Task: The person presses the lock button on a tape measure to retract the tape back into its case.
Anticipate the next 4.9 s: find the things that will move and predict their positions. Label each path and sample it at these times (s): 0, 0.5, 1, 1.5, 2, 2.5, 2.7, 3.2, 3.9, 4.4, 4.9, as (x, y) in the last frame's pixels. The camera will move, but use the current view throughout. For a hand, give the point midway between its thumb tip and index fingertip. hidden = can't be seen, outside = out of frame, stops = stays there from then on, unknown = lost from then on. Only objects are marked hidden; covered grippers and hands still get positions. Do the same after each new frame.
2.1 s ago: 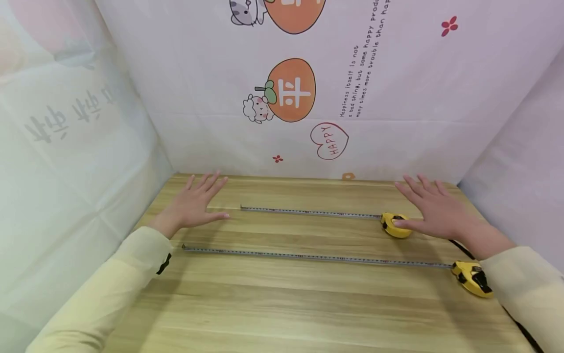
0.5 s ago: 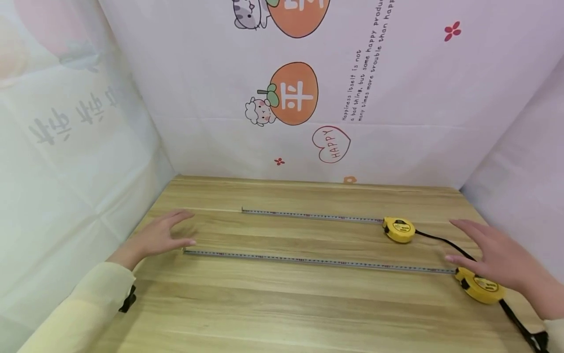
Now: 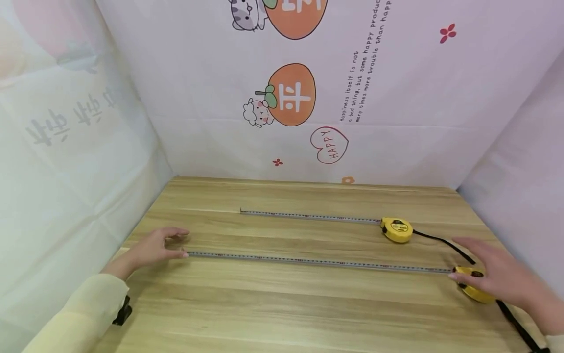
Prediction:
yellow tape measure: (474, 286) (472, 280) (472, 280) (472, 279) (472, 281) (471, 280) (472, 280) (472, 271) (473, 253) (474, 240) (477, 232)
left hand: (194, 243) (193, 250) (193, 253) (191, 252) (191, 251) (190, 251) (190, 252) (190, 248) (185, 231) (182, 223) (180, 216)
right hand: (456, 257) (458, 276) (461, 280) (462, 280) (464, 280) (464, 279) (464, 279) (468, 273) (473, 254) (474, 237) (474, 230)

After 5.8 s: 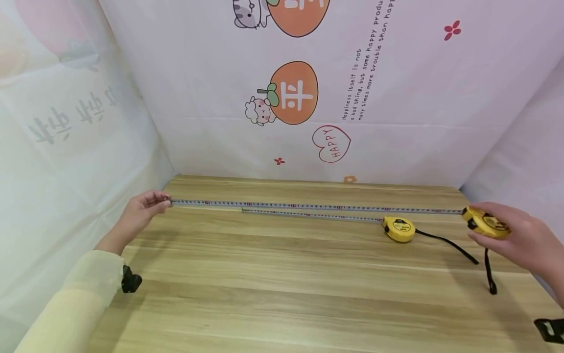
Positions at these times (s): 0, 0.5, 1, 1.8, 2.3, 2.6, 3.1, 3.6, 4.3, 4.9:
yellow tape measure: (486, 223) (487, 222) (486, 226) (479, 227) (480, 225) (479, 226) (475, 227) (469, 228) (465, 225) (463, 223)
left hand: (175, 201) (175, 198) (174, 199) (176, 200) (179, 200) (180, 199) (180, 200) (187, 201) (191, 201) (193, 201)
right hand: (477, 223) (475, 230) (471, 239) (469, 228) (474, 225) (472, 228) (468, 228) (462, 231) (455, 226) (454, 221)

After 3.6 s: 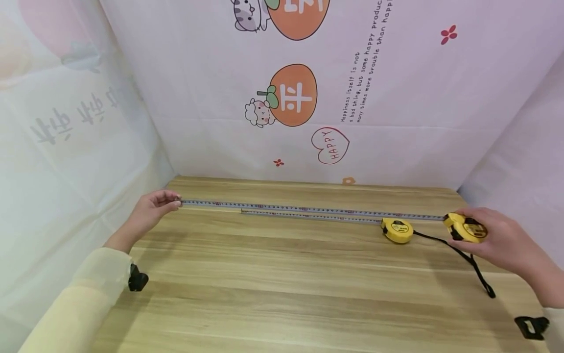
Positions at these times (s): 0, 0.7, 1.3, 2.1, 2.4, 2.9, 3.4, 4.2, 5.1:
yellow tape measure: (466, 228) (462, 225) (460, 223) (450, 222) (446, 224) (443, 224) (439, 222) (438, 222) (429, 220)
left hand: (186, 202) (191, 202) (192, 201) (203, 201) (206, 201) (205, 201) (206, 202) (207, 201) (220, 202)
right hand: (459, 231) (452, 227) (452, 222) (444, 223) (439, 224) (437, 225) (433, 222) (435, 221) (426, 220)

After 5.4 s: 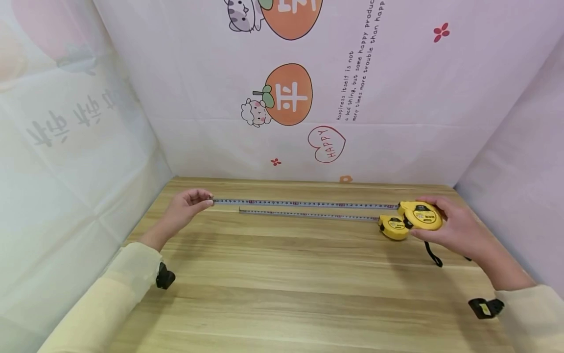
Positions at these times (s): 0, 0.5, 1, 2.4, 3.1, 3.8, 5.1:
yellow tape measure: (420, 216) (415, 217) (410, 218) (401, 219) (398, 221) (394, 221) (386, 219)
left hand: (219, 201) (223, 202) (227, 202) (241, 203) (246, 204) (250, 205) (256, 206)
right hand: (419, 217) (413, 218) (409, 218) (401, 221) (398, 222) (394, 222) (386, 222)

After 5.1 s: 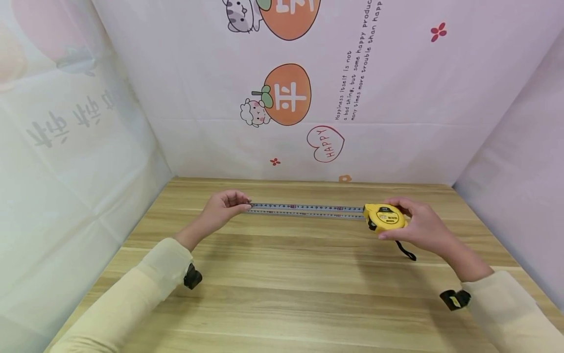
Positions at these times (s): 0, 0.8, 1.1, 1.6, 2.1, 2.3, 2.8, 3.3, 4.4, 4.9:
yellow tape measure: (385, 218) (383, 219) (383, 219) (382, 220) (379, 219) (379, 219) (377, 220) (375, 220) (370, 221) (368, 221)
left hand: (255, 206) (258, 207) (260, 207) (263, 207) (266, 207) (266, 207) (268, 208) (270, 209) (276, 210) (278, 210)
right hand: (384, 220) (382, 221) (382, 221) (381, 222) (379, 221) (379, 221) (377, 222) (375, 222) (370, 223) (367, 224)

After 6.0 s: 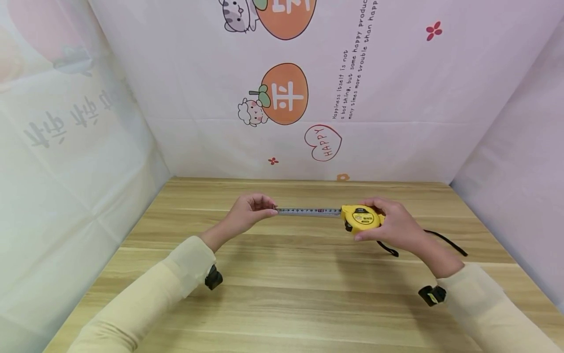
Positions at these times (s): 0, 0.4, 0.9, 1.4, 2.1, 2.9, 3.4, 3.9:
yellow tape measure: (361, 219) (360, 219) (357, 219) (356, 219) (355, 219) (353, 219) stops
left hand: (282, 210) (284, 211) (286, 212) (288, 212) (293, 212) (298, 213) (302, 212) (304, 212)
right hand: (360, 221) (359, 222) (356, 222) (356, 222) (355, 222) (353, 222) (350, 222) (348, 221)

